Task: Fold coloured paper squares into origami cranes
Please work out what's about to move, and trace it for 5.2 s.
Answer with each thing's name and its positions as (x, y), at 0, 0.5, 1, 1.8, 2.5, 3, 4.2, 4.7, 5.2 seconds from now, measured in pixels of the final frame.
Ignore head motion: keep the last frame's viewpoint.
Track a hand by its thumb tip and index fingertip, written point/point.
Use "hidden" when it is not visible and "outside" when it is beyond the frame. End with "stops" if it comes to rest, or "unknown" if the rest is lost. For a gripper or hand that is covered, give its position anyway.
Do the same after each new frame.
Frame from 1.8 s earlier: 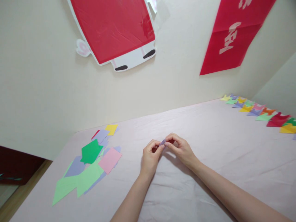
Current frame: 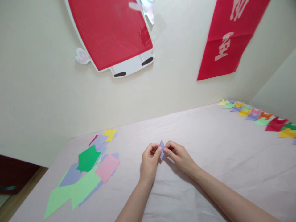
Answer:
purple paper crane: (162, 150) (164, 150) (163, 149) (161, 148) (164, 151) (164, 150) (166, 149) (164, 149) (165, 145)
left hand: (161, 147)/(161, 149) (165, 150)/(165, 151) (164, 150)/(163, 153) (162, 149)/(163, 153) (163, 149)/(162, 149) (162, 148)/(162, 150) (163, 150)/(164, 154) (160, 148)/(161, 150) (167, 151)/(166, 157)

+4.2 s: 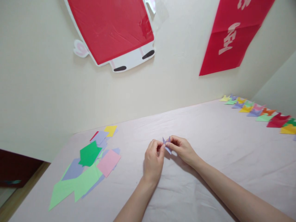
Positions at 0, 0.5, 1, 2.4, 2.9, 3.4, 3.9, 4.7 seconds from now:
left hand: (164, 145)/(165, 149) (161, 143)/(162, 146) (167, 146)/(167, 152) (169, 148)/(171, 151) (165, 145)/(167, 148) (163, 144)/(164, 144) stops
right hand: (165, 143)/(171, 147) (165, 142)/(169, 147) (167, 141)/(169, 145) (169, 141)/(171, 144) (167, 142)/(167, 142) (166, 144)/(166, 144) (166, 143)/(166, 145) (167, 144)/(165, 146)

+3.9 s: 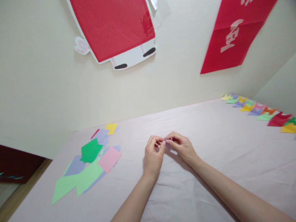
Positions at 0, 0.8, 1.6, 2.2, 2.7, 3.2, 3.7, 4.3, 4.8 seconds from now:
left hand: (164, 142)/(165, 143) (164, 141)/(165, 144) (165, 142)/(164, 145) (166, 145)/(164, 145) (165, 143)/(166, 145) (168, 145)/(168, 149) (165, 142)/(163, 146) (163, 142)/(160, 147) (165, 143)/(163, 147)
right hand: (166, 141)/(166, 143) (167, 142)/(165, 144) (166, 142)/(164, 143) (166, 141)/(167, 145) (166, 142)/(166, 144) (168, 140)/(169, 142) (169, 138)/(166, 134) (165, 142)/(167, 143) (166, 141)/(172, 139)

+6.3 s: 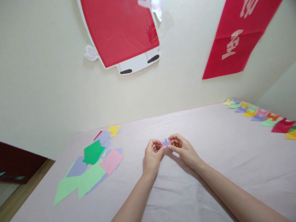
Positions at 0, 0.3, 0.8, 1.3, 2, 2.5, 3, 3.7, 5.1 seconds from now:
purple paper crane: (166, 144) (168, 147) (169, 149) (169, 148) (167, 145) (167, 142) (167, 144) (168, 140) (221, 104)
left hand: (166, 146)/(160, 144) (170, 149)/(163, 143) (172, 152)/(167, 158) (173, 152)/(171, 157) (171, 148)/(168, 153) (170, 147)/(168, 152) (168, 142)/(170, 149) (169, 145)/(169, 151) (170, 148)/(170, 148)
right hand: (167, 146)/(169, 141) (167, 146)/(170, 149) (169, 144)/(172, 149) (169, 142)/(173, 148) (170, 143)/(173, 147) (172, 141)/(173, 144) (171, 146)/(169, 148) (170, 143)/(170, 145) (223, 103)/(227, 102)

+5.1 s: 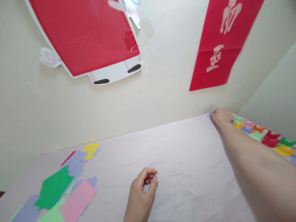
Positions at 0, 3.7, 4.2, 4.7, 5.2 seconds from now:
purple paper square: (76, 160) (78, 160) (78, 161) (85, 157) (156, 187)
left hand: (157, 178)/(157, 177) (75, 165)/(74, 162) (73, 165)/(77, 162) (83, 162)/(87, 159) (156, 202)/(160, 202)

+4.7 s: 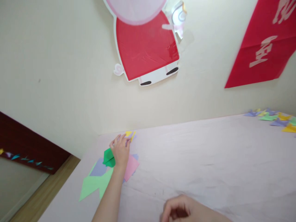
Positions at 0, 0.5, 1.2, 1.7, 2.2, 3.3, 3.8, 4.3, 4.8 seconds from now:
purple paper square: (129, 138) (188, 168) (183, 168) (184, 167) (183, 167) (186, 167) (187, 167) (186, 165) (185, 168)
left hand: (129, 141)/(130, 140) (188, 178)/(192, 179) (183, 189)/(185, 171) (188, 187)/(184, 170) (199, 195)/(188, 174) (198, 192)/(191, 174) (197, 192)/(191, 175) (195, 191)/(190, 175) (175, 190)/(173, 179)
right hand: outside (197, 176)/(195, 179) (188, 163)/(187, 163) (188, 162)/(187, 165) (188, 162)/(187, 165) (193, 169)/(190, 164) (212, 170)/(200, 157) (195, 169)/(190, 162) (195, 169)/(190, 163)

